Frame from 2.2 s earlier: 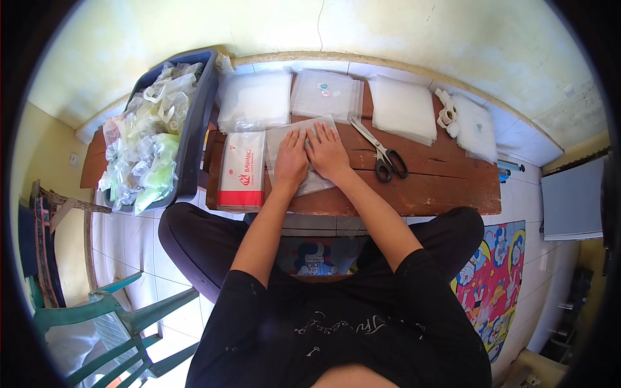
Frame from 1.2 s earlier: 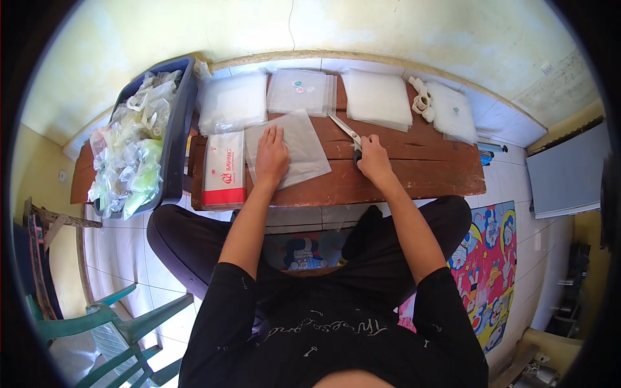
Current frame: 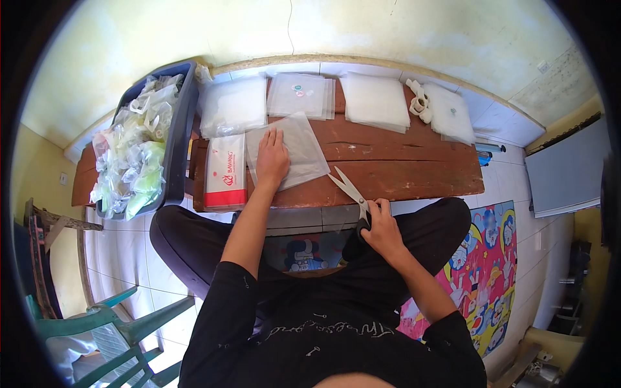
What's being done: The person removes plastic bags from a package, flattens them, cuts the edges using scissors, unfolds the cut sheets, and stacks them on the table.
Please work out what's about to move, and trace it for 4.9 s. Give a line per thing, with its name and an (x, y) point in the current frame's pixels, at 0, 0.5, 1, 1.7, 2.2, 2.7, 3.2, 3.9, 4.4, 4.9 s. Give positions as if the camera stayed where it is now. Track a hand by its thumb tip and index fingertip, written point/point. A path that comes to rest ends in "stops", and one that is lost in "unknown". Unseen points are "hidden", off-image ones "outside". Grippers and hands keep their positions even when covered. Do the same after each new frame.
black-handled scissors: (362, 202) (355, 194) (347, 184) (346, 182) (344, 180) (349, 181) (343, 177) (345, 186) (340, 177) (341, 177)
right hand: (365, 228)/(371, 202) (358, 219)/(363, 195) (348, 208)/(355, 187) (347, 207)/(354, 185) (345, 205)/(353, 183) (352, 205)/(356, 185) (347, 200)/(351, 181) (345, 209)/(352, 190) (340, 201)/(349, 186) (341, 200)/(348, 184)

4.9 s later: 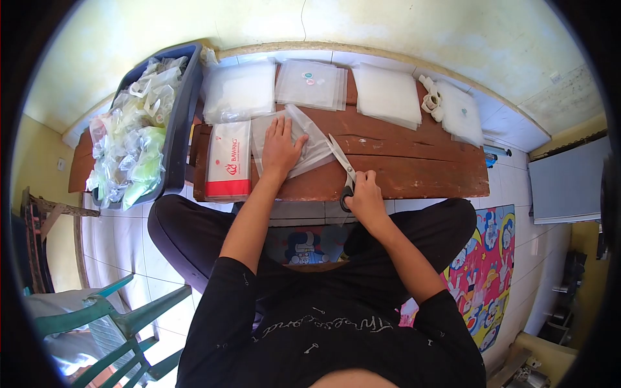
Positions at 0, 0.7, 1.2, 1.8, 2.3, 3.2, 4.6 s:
black-handled scissors: (350, 172) (349, 166) (347, 161) (343, 158) (345, 161) (348, 163) (348, 156)
right hand: (349, 196)/(358, 179) (349, 190)/(356, 173) (347, 186)/(355, 169) (340, 182)/(352, 167) (344, 184)/(355, 168) (346, 189)/(358, 174) (351, 176)/(358, 162)

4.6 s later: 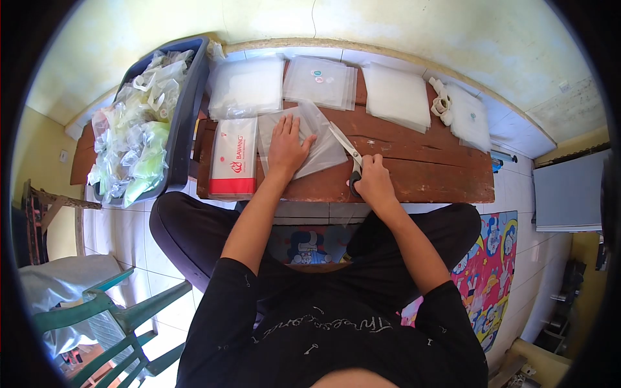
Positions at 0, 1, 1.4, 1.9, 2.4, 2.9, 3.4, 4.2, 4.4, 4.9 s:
black-handled scissors: (356, 157) (355, 160) (351, 152) (350, 145) (344, 128) (335, 102) (355, 124) (378, 126) (385, 130) (385, 130)
clear plastic sheet: (302, 142) (302, 142) (301, 142) (301, 141) (300, 142) (300, 143) (301, 143) (303, 141) (304, 140) (308, 120)
right hand: (358, 178)/(366, 164) (354, 182)/(368, 167) (341, 174)/(359, 158) (342, 171)/(360, 154) (345, 154)/(359, 137) (341, 128)/(357, 114) (354, 151)/(370, 136) (367, 147)/(372, 136) (361, 130)/(367, 112) (348, 126)/(346, 112)

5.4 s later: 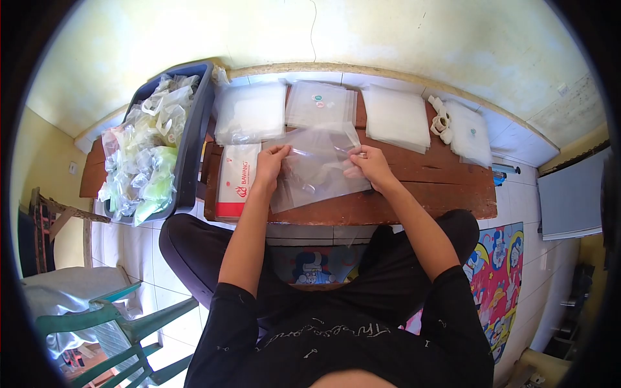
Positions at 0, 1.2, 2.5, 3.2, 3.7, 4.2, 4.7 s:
clear plastic sheet: (318, 155) (253, 100) (249, 112) hidden hidden hidden hidden
clear plastic sheet: (318, 186) (318, 186) (303, 173) (333, 190) (367, 158) (397, 113) (401, 112)
left hand: (286, 143)/(290, 146) (224, 103)/(221, 89) (297, 180)/(296, 161) (323, 166)/(314, 147) (336, 125)/(341, 115) (363, 102)/(362, 92) (377, 118)/(376, 101)
right hand: (351, 156)/(348, 154) (287, 95)/(288, 90) (329, 170)/(341, 159) (353, 173)/(342, 164) (387, 139)/(399, 127) (416, 126)/(421, 115) (426, 127)/(430, 117)

